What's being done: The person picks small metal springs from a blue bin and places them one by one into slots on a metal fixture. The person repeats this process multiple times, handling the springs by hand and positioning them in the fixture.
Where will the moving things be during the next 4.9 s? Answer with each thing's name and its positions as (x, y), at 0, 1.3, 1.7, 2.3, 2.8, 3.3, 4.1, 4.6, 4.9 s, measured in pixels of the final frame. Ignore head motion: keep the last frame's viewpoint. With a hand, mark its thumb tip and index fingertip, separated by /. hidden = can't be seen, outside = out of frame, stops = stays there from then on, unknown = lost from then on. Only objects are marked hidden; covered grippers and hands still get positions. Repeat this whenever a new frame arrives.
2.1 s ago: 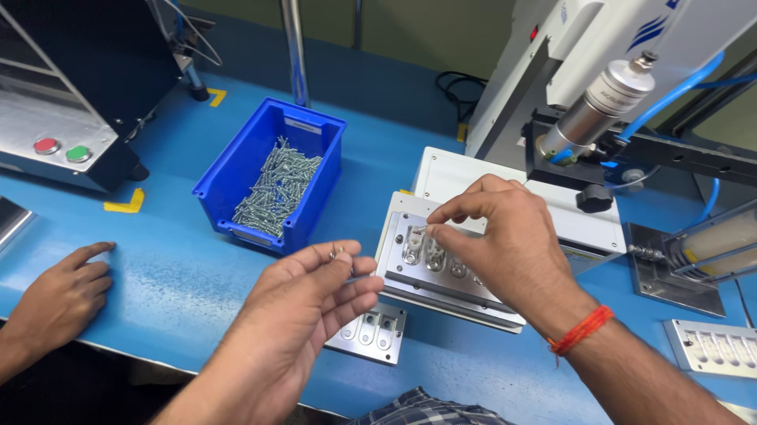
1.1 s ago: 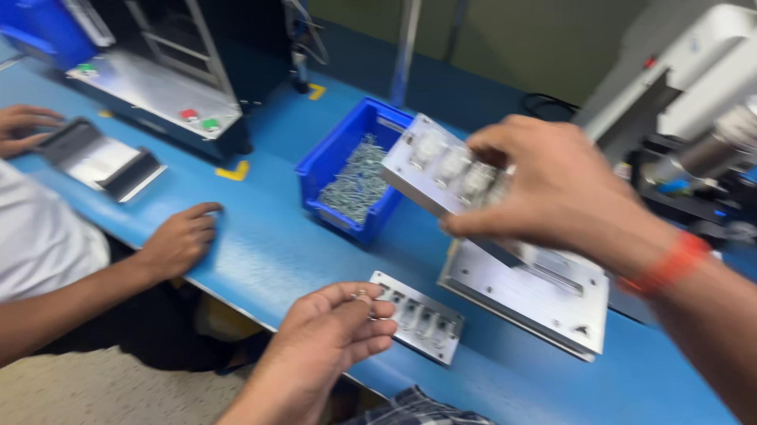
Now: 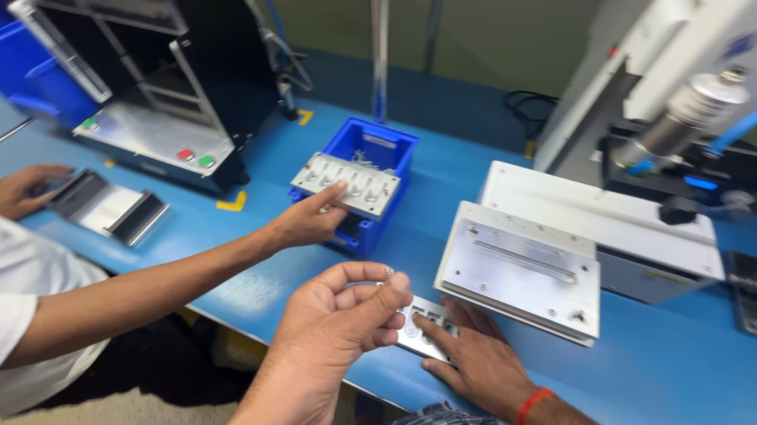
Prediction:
five-slot metal fixture plate: (423, 328) outside stops
bunch of small metal springs: (389, 276) hidden hidden (354, 193) (353, 197) (363, 194) (358, 185) (358, 178) (354, 168)
left hand: (405, 278)/(395, 281) (366, 180)/(370, 175) (378, 218)/(378, 194) (348, 186)/(356, 186) (349, 184)/(367, 180) (356, 184)/(369, 174) (352, 176)/(361, 167) (351, 173)/(359, 158) (347, 161)/(355, 148)
right hand: (427, 366)/(415, 314) outside/(625, 396) stops

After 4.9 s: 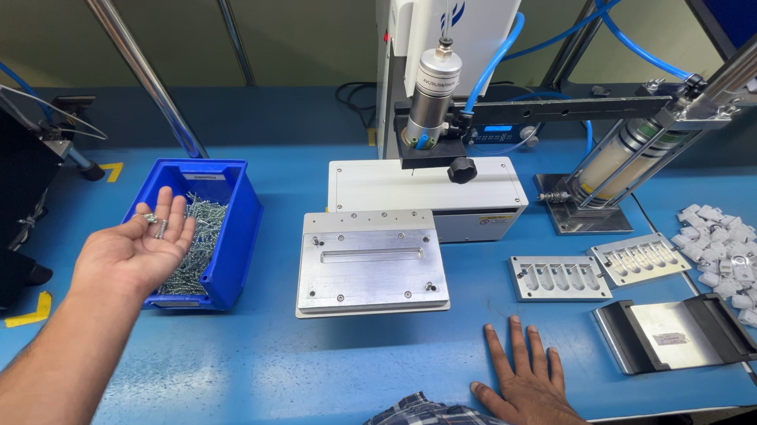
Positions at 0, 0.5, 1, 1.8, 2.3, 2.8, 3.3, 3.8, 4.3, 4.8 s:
five-slot metal fixture plate: hidden hidden (708, 325) (666, 338) (472, 275) (366, 261) stops
bunch of small metal springs: (155, 223) (157, 215) (166, 226) (289, 404) (262, 404) (253, 398) (246, 386) (288, 398) (291, 375) (299, 305)
left hand: (139, 219)/(149, 200) (145, 209)/(155, 191) (155, 206)/(168, 200) (279, 382)/(298, 370) (246, 387)/(268, 377) (238, 382)/(263, 368) (228, 369)/(254, 357) (270, 397)/(295, 374) (275, 355)/(303, 330) (287, 301)/(308, 273)
right hand: (479, 384)/(491, 335) (477, 384)/(491, 335) (476, 385)/(489, 333) (618, 330)/(623, 272) (482, 333)/(463, 234) (355, 310)/(342, 227) (467, 246)/(480, 205) (464, 93)/(458, 98) (496, 293)/(514, 254) (557, 276)/(568, 250)

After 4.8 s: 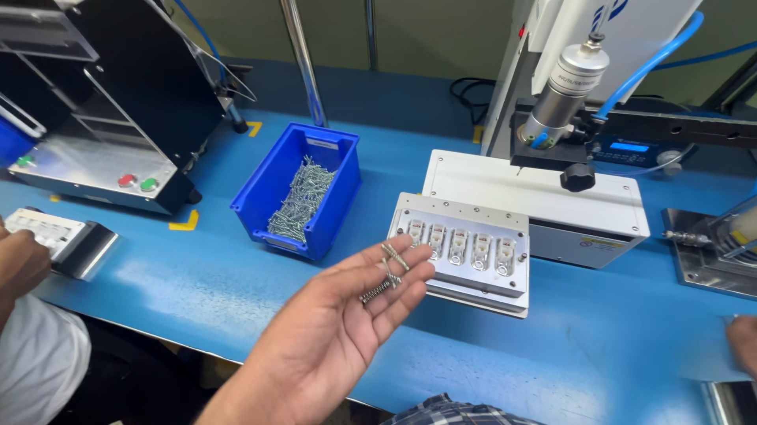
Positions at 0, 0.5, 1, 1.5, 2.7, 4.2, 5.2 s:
five-slot metal fixture plate: (712, 319) outside stops
bunch of small metal springs: (387, 274) (382, 258) (441, 264) (436, 278) (474, 281) (494, 274) (502, 284)
small metal spring: hidden hidden hidden (465, 271) (517, 256) (611, 218) hidden
left hand: (379, 267)/(398, 248) (371, 248)/(395, 231) (439, 267)/(462, 263) (447, 281)/(468, 280) (471, 266)/(493, 264) (489, 261)/(495, 258) (533, 281)/(545, 274)
right hand: (670, 322)/(692, 294) (653, 306)/(659, 278) (518, 294)/(510, 254) (477, 283)/(469, 266) (541, 271)/(542, 258) (647, 229)/(647, 212) (587, 277)/(570, 261)

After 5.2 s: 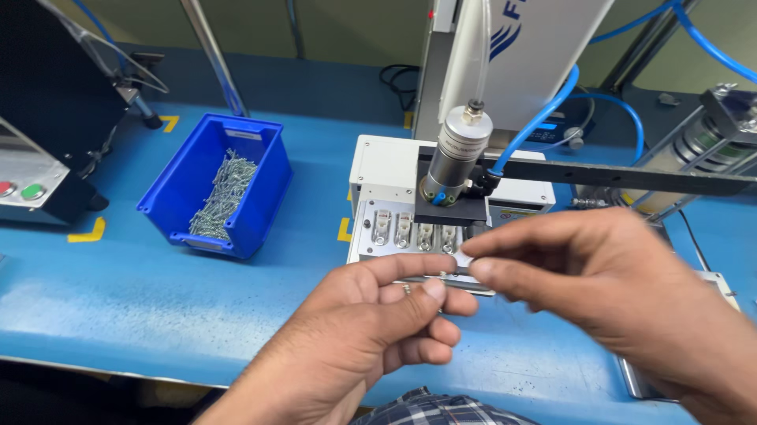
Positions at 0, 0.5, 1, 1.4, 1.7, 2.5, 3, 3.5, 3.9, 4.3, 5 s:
bunch of small metal springs: (410, 289) (443, 304) (388, 297) (398, 290) (427, 267) (432, 239) (402, 257) (388, 277) (346, 286) (304, 298) (281, 306)
left hand: (436, 287)/(455, 274) (476, 304)/(495, 296) (390, 288)/(412, 276) (394, 284)/(409, 273) (423, 267)/(433, 256) (426, 235)/(435, 226) (400, 264)/(409, 253) (376, 273)/(387, 262) (331, 285)/(346, 274) (286, 289)/(312, 278) (285, 267)/(311, 267)
right hand: (495, 274)/(482, 257) (502, 304)/(488, 292) (501, 225)/(502, 215) (503, 232)/(501, 214) (492, 247)/(490, 221) (534, 225)/(527, 219) (498, 235)/(497, 221) (506, 237)/(505, 222) (423, 238)/(430, 230) (383, 240)/(393, 237) (345, 251)/(346, 219)

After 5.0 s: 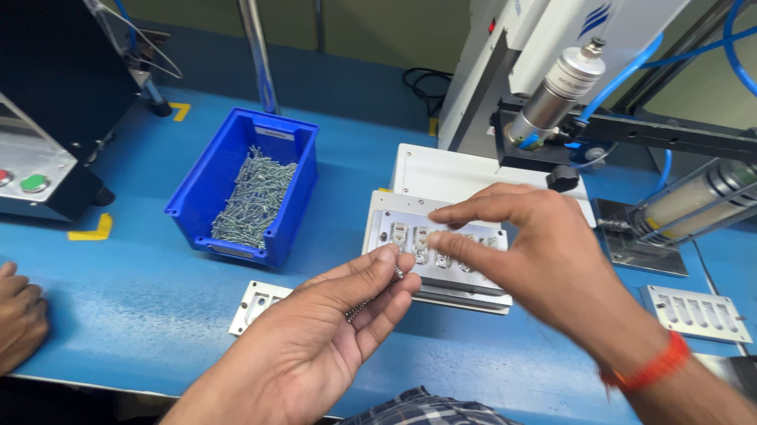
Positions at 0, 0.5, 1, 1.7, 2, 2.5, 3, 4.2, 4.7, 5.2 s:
five-slot metal fixture plate: (442, 249) (442, 249) (442, 249) (442, 249) (442, 249) (442, 249) (442, 249) (442, 249) (428, 253) (392, 207)
bunch of small metal springs: (369, 300) (383, 284) (352, 285) (362, 239) (338, 256) (308, 290) (307, 303) (307, 307) (266, 351) (178, 424)
small metal spring: hidden hidden hidden (371, 243) (405, 214) (389, 234) (393, 228) (389, 239) hidden hidden
left hand: (378, 259)/(395, 262) (389, 242)/(408, 250) (350, 279)/(369, 245) (353, 238)/(381, 198) (339, 255)/(345, 227) (309, 293)/(316, 258) (303, 306)/(312, 274) (310, 310)/(314, 277) (259, 297)/(273, 307) (158, 365)/(182, 365)
right hand: (440, 246)/(437, 215) (445, 231)/(447, 218) (417, 233)/(419, 216) (388, 264)/(385, 237) (414, 219)/(418, 210) (395, 229)/(400, 224) (399, 229)/(405, 224) (395, 238)/(400, 228) (417, 295)/(410, 218) (388, 251)/(400, 169)

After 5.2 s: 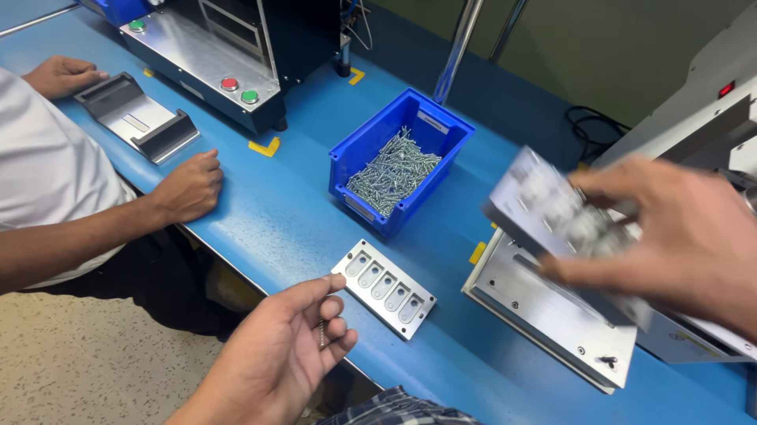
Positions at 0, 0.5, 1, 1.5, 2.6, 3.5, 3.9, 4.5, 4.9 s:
five-slot metal fixture plate: (383, 289) (383, 289) (397, 296) (544, 372) outside stops
five-slot metal fixture plate: (570, 236) (394, 160) (407, 165) (407, 165) hidden hidden hidden hidden hidden
bunch of small metal springs: (323, 333) (289, 349) hidden hidden hidden (395, 166) (395, 159) (382, 141) (390, 147)
left hand: (326, 279)/(338, 288) (293, 273)/(315, 286) (366, 260)/(387, 276) (487, 278)/(495, 299) (408, 197)/(403, 182) (389, 139)/(410, 138) (383, 143)/(406, 134) (369, 139)/(390, 128) (380, 137)/(403, 131)
right hand: (551, 277)/(589, 203) (375, 177)/(408, 151) (397, 344)/(404, 283) outside/(594, 395) outside outside stops

